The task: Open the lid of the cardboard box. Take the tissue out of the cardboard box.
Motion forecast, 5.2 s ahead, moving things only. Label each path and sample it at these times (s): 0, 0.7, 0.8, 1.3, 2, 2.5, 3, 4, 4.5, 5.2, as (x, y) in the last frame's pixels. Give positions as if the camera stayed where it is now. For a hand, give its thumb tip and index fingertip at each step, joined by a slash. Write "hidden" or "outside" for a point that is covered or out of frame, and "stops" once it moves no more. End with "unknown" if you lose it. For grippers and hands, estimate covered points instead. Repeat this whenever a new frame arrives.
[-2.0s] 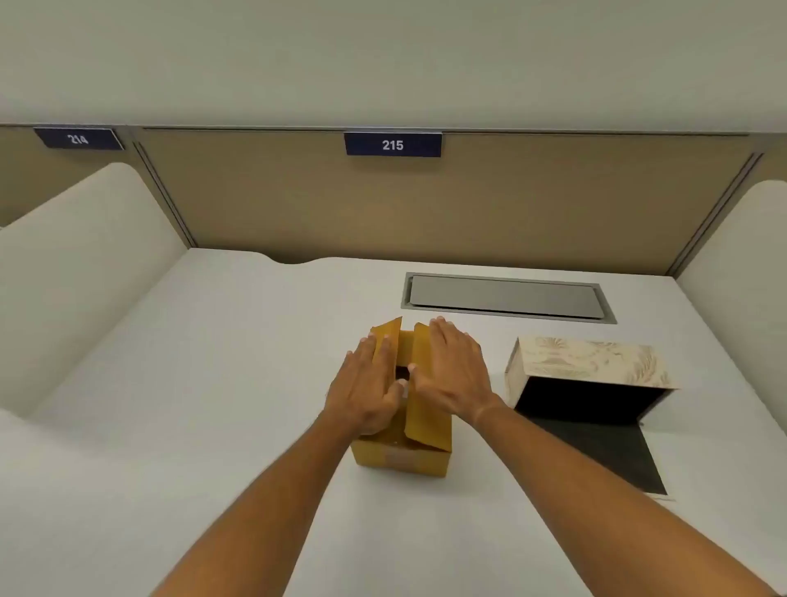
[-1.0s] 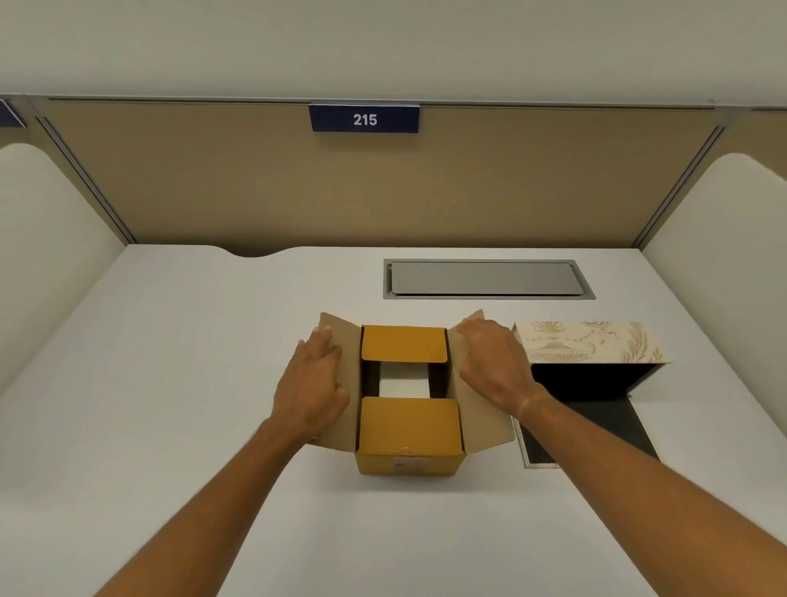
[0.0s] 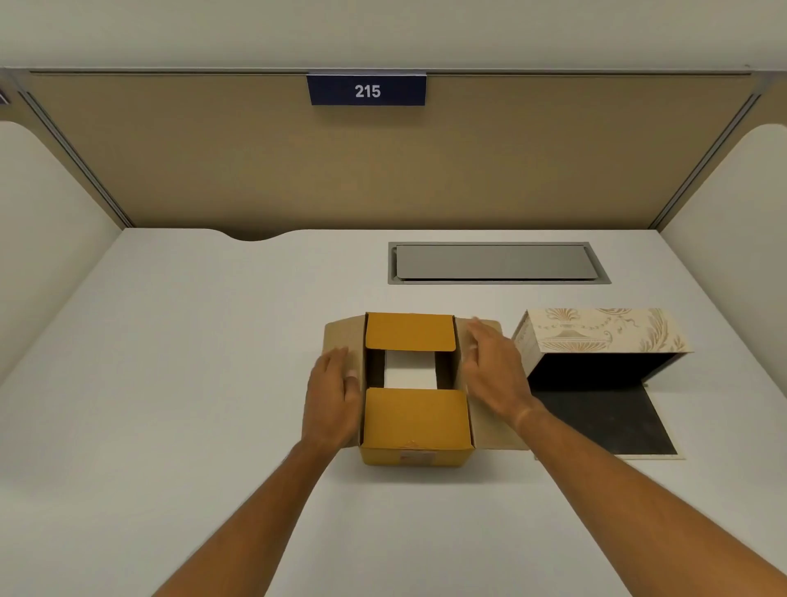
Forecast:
stack of white tissues: (411, 373) (411, 373) (411, 373) (411, 373) (411, 373) (411, 373) (404, 379) (397, 378) (401, 365) (466, 362)
left hand: (348, 370)/(344, 349) (393, 392)/(397, 401) (392, 409)/(397, 419) (409, 518)/(422, 453) (401, 490)/(417, 454) (381, 382)/(357, 331) (379, 388)/(354, 335) (376, 380)/(354, 334) (372, 382)/(354, 340) (418, 323)/(453, 351)
right hand: (470, 347)/(464, 326) (432, 312)/(429, 309) (434, 301)/(429, 298) (432, 321)/(423, 306) (434, 324)/(421, 312) (407, 352)/(428, 327) (394, 344)/(423, 346) (386, 342)/(407, 352) (398, 323)/(412, 321) (488, 284)/(485, 293)

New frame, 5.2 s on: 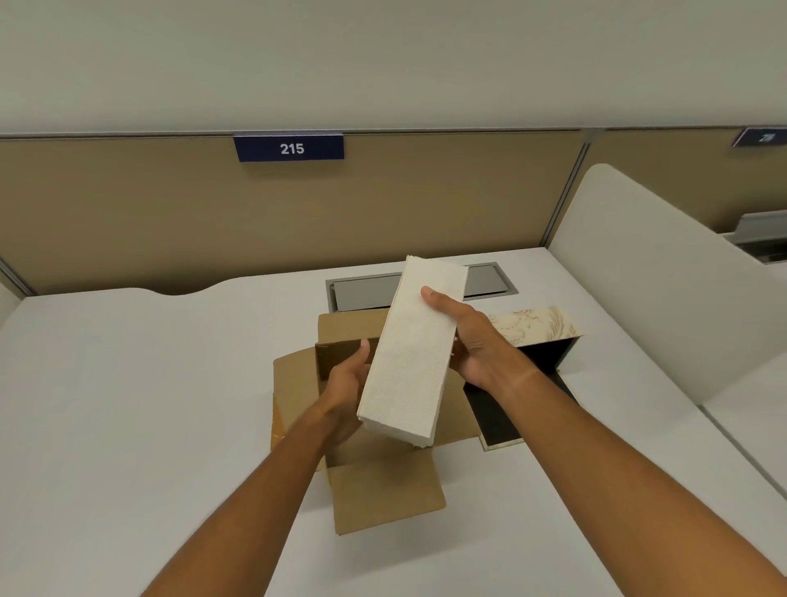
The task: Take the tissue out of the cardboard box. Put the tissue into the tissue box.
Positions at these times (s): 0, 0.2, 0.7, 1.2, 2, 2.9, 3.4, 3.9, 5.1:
stack of white tissues: (413, 350) (448, 352) (540, 347) (600, 356) (570, 370) (565, 364) (568, 362) (571, 361) (579, 357)
left hand: (367, 340)/(400, 360) (377, 341)/(417, 362) (486, 360)/(451, 344) (511, 353)/(480, 353) (490, 382)/(460, 374) (489, 386)/(498, 385) (488, 386)/(498, 387) stops
right hand: (421, 296)/(419, 306) (461, 300)/(462, 309) (550, 315)/(548, 317) (600, 349)/(575, 345) (566, 369)/(559, 372) (553, 367)/(562, 367) stops

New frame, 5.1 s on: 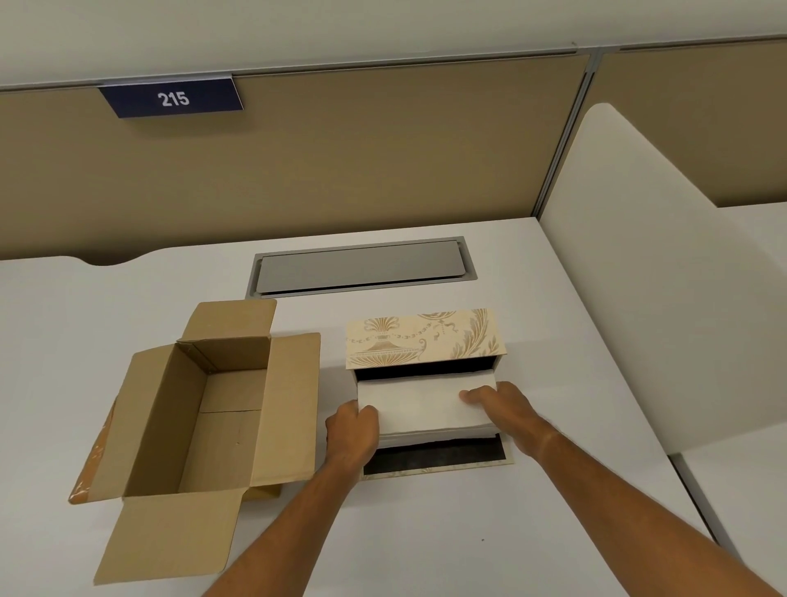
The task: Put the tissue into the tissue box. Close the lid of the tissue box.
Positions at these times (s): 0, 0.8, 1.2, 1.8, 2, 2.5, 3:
stack of white tissues: (428, 406) (438, 427) stops
cream patterned tissue box: (424, 351) (422, 348) (424, 350) (429, 379) (429, 389) (432, 410) (436, 423)
left hand: (366, 409)/(377, 417) (345, 341)/(351, 352) (347, 348)/(352, 344) (349, 380)/(350, 374) (354, 395)/(354, 374) (356, 453)/(372, 419) (366, 478)/(371, 445)
right hand: (463, 388)/(487, 386) (487, 324)/(485, 337) (490, 334)/(485, 332) (497, 366)/(500, 358) (499, 378)/(499, 365) (508, 427)/(499, 400) (510, 456)/(500, 427)

